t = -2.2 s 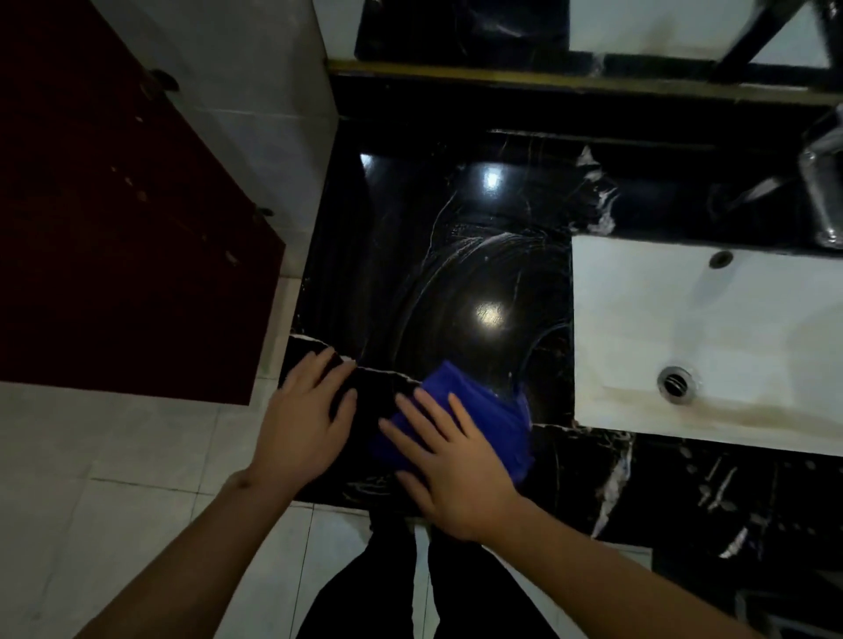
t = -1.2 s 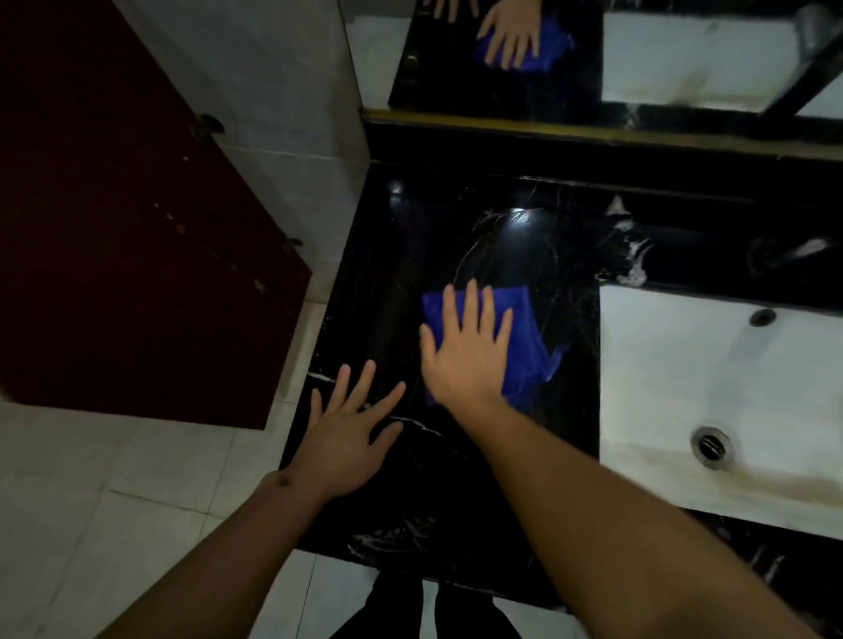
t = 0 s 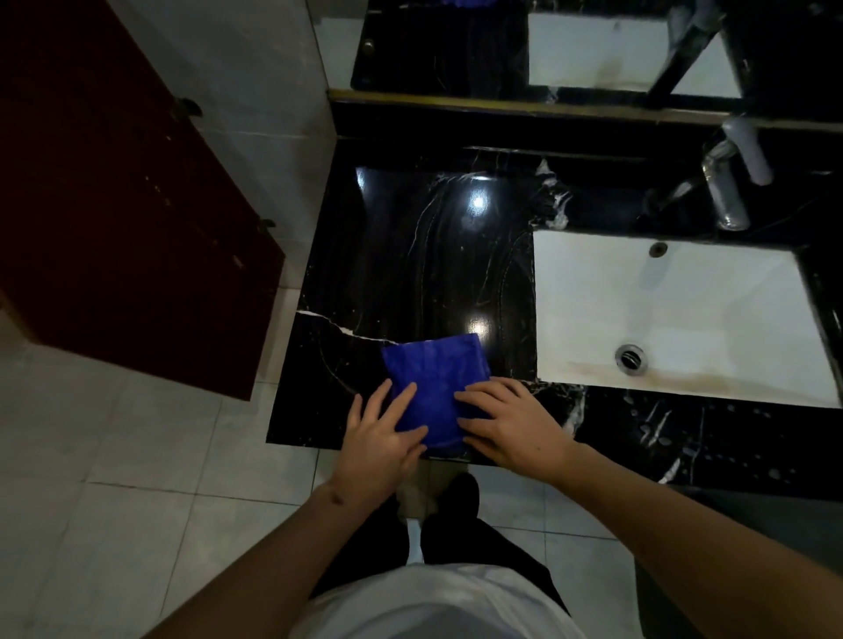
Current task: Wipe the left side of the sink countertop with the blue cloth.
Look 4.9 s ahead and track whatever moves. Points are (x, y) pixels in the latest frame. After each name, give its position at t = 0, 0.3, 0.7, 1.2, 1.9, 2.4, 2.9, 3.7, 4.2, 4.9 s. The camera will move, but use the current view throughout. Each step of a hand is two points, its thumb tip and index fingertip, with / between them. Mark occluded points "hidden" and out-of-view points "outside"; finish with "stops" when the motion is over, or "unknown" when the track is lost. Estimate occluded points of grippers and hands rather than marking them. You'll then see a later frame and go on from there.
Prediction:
blue cloth: (436, 389) (438, 390) (437, 385) (448, 377) (432, 348) (428, 350) (433, 350) (486, 288) (484, 314) (552, 187)
left hand: (415, 466)/(417, 443) (411, 451)/(410, 440) (401, 424)/(399, 420) (402, 330)/(400, 326) (391, 313)/(367, 280) (399, 348)/(364, 310) (412, 338)/(390, 294) (450, 318)/(451, 304) (369, 301)/(365, 275) (366, 294)/(353, 262)
right hand: (467, 437)/(463, 427) (473, 444)/(473, 432) (475, 421)/(478, 422) (497, 308)/(498, 317) (464, 313)/(477, 294) (456, 339)/(477, 310) (451, 330)/(468, 293) (524, 316)/(518, 310) (436, 308)/(449, 274) (552, 176)/(577, 165)

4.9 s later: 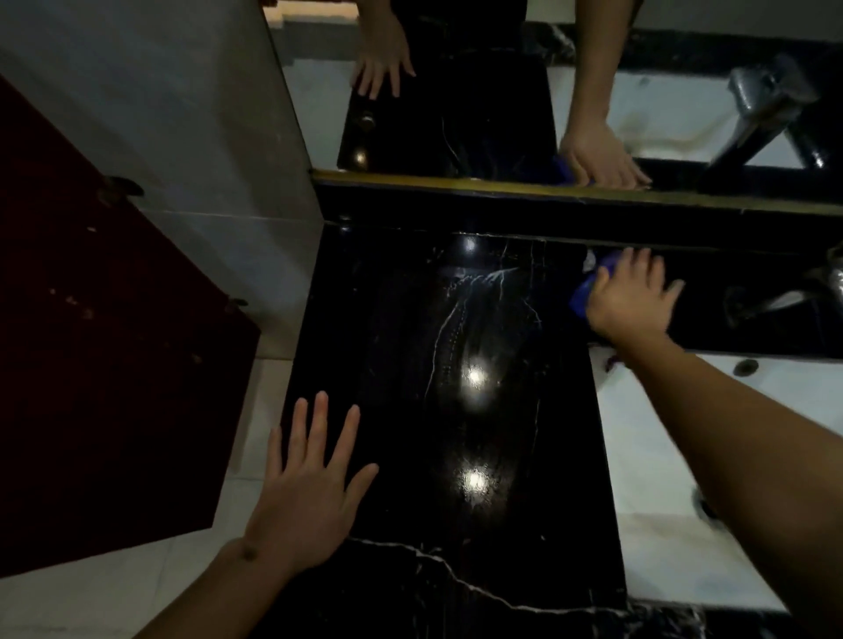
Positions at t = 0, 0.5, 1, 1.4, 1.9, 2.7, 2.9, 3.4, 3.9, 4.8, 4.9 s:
blue cloth: (603, 285) (481, 305) (582, 291) (352, 299) (548, 375) (372, 543) (519, 546) (428, 588) outside outside outside
left hand: (368, 463)/(348, 407) (369, 461)/(350, 408) (367, 463)/(346, 412) (367, 478)/(344, 425) (356, 569)/(338, 505) outside outside outside outside outside outside
right hand: (606, 275)/(635, 257) (423, 284)/(455, 254) (545, 281)/(566, 254) (298, 302)/(318, 263) (499, 368)/(520, 331) (319, 601)/(305, 526) (463, 569)/(460, 496) (356, 586)/(392, 517) outside outside outside

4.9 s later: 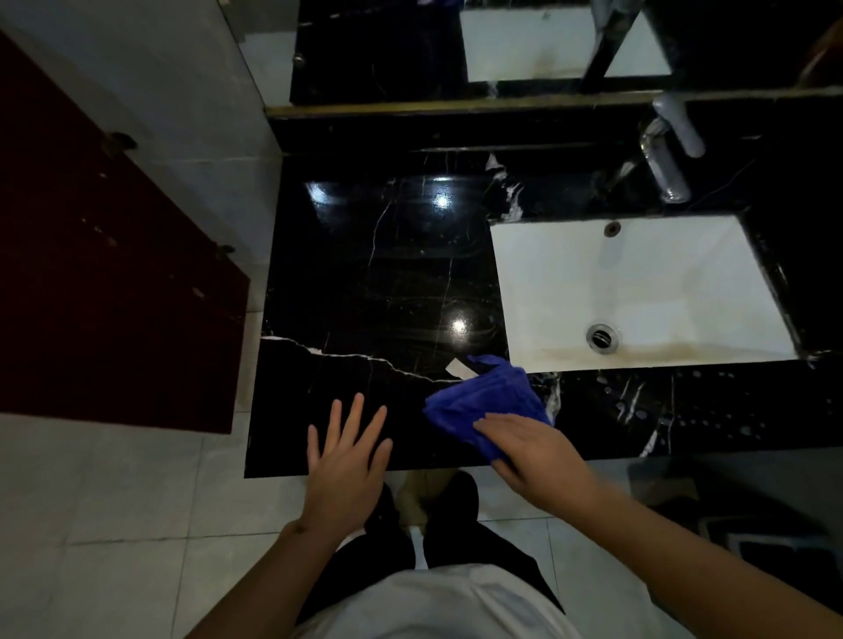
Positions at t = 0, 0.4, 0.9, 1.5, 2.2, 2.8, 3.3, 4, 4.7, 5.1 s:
blue cloth: (487, 407) (454, 409) (471, 405) (602, 411) (827, 393) (721, 416) (793, 399) outside (808, 408) (833, 382)
left hand: (385, 439)/(380, 404) (376, 431)/(361, 393) (388, 440)/(377, 402) (510, 441)/(495, 406) (624, 437)/(579, 390) (628, 443)/(579, 395) (631, 442)/(582, 392) stops
right hand: (491, 466)/(475, 425) (499, 375)/(491, 371) (427, 408)/(441, 367) (565, 428)/(561, 384) (790, 407)/(776, 364) (690, 454)/(673, 405) (814, 411)/(790, 384) outside (764, 424)/(754, 375) (807, 389)/(802, 350)

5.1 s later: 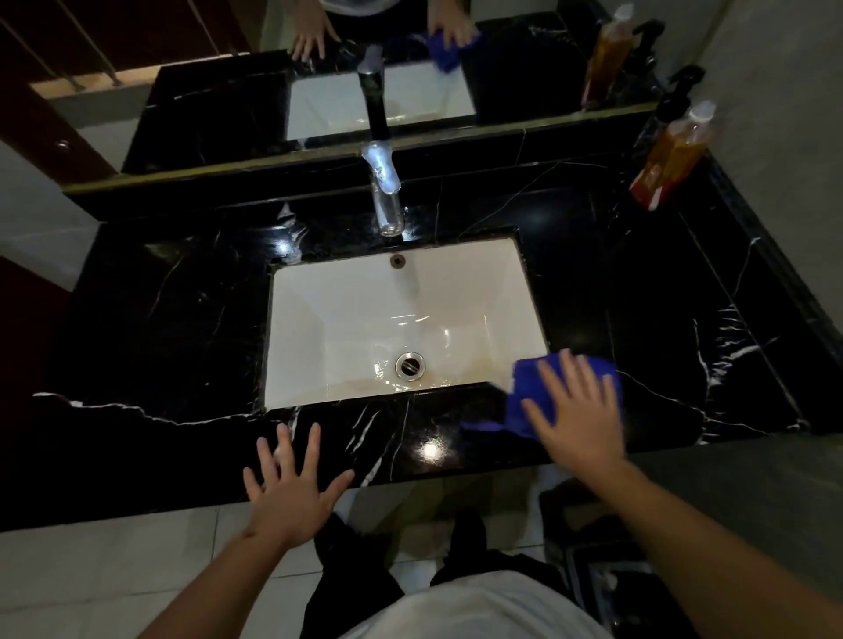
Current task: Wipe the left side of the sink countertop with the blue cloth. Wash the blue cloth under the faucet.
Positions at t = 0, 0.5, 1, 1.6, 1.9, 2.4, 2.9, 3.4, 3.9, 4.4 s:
blue cloth: (560, 394) (429, 427) (350, 445) (342, 301) (362, 291) (376, 252) (392, 264) (397, 268) (400, 280) (397, 268)
left hand: (347, 468)/(308, 423) (331, 458)/(306, 422) (294, 419)/(283, 394) (321, 262)/(313, 271) (359, 284)/(317, 240) (368, 245)/(332, 199) (383, 253)/(346, 221) (375, 250)/(349, 230) (380, 259)/(359, 240) (385, 246)/(392, 249)
right hand: (529, 403)/(543, 363) (392, 448)/(410, 397) (362, 493)/(324, 440) (353, 326)/(332, 310) (366, 326)/(353, 289) (387, 194)/(366, 149) (388, 180)/(367, 142) (386, 175)/(365, 140) (410, 239)/(414, 254) (390, 251)/(386, 251)

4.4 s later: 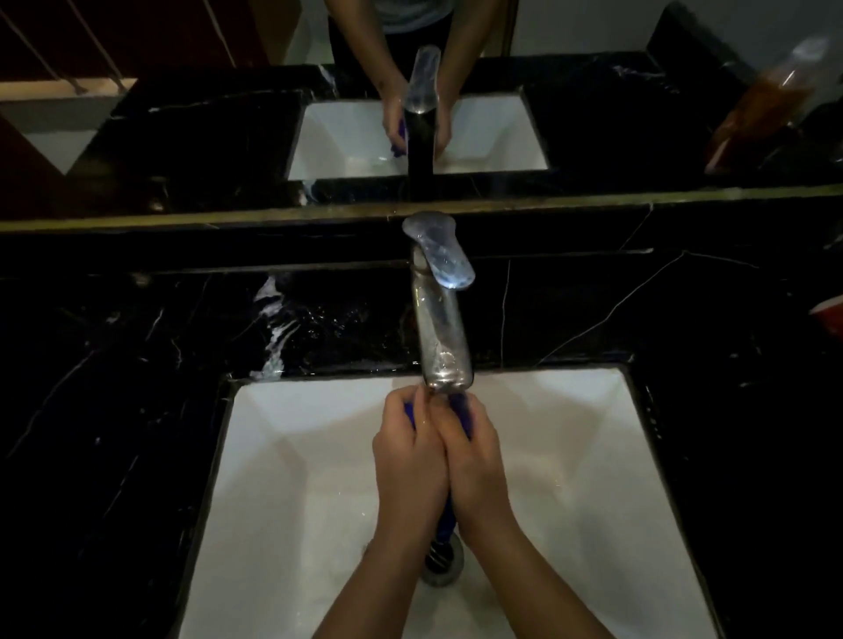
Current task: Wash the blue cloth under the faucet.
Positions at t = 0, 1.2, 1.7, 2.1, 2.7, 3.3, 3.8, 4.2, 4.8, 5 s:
blue cloth: (444, 428) (443, 517) (447, 499) (436, 446) (426, 434) (439, 441) (440, 487) (444, 443) (442, 444) (440, 465)
left hand: (425, 387)/(438, 392) (413, 392)/(446, 423) (424, 399)/(442, 437) (368, 419)/(357, 392) (410, 408)/(408, 373) (417, 407)/(414, 372) (410, 380)/(433, 415) (422, 402)/(404, 386) (424, 427)/(446, 401) (422, 440)/(447, 423)
right hand: (435, 395)/(426, 390) (439, 396)/(422, 411) (443, 404)/(435, 438) (459, 402)/(479, 375) (453, 398)/(473, 380) (452, 413)/(455, 356) (418, 384)/(415, 406) (474, 398)/(455, 382) (452, 426)/(464, 386) (446, 434)/(452, 400)

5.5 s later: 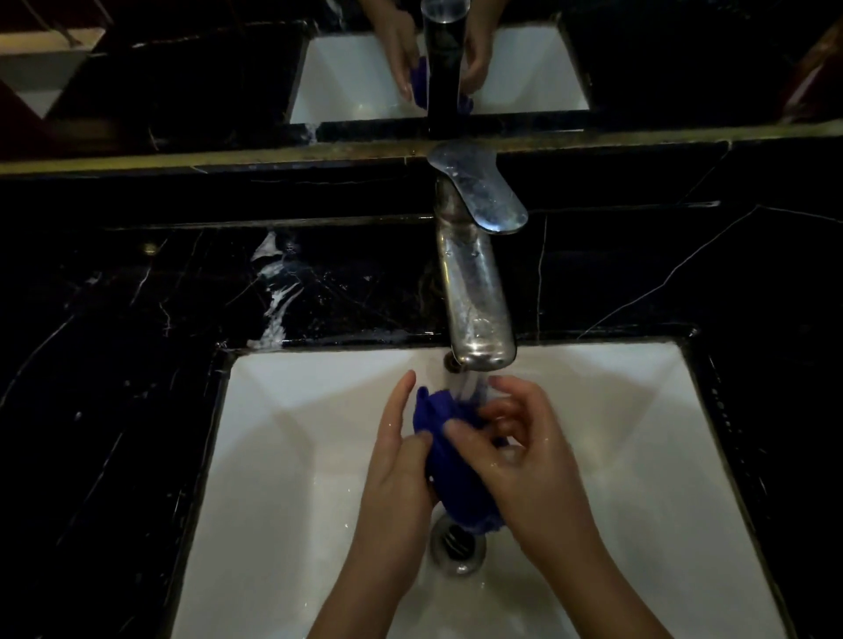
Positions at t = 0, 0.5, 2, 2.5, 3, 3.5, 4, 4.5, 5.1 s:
blue cloth: (456, 461) (463, 449) (460, 430) (455, 444) (467, 452) (453, 412) (479, 435) (448, 443) (461, 421)
left hand: (430, 433)/(427, 369) (421, 409)/(409, 358) (422, 385)/(408, 347) (437, 419)/(372, 357) (454, 390)/(458, 378) (420, 365)/(441, 354) (439, 404)/(450, 394) (421, 422)/(403, 391) (425, 393)/(435, 361)
right hand: (451, 426)/(484, 381) (497, 413)/(500, 383) (480, 398)/(464, 389) (485, 364)/(517, 301) (467, 433)/(463, 435) (469, 362)/(467, 360) (477, 385)/(466, 384) (477, 409)/(473, 416) (491, 387)/(468, 376)

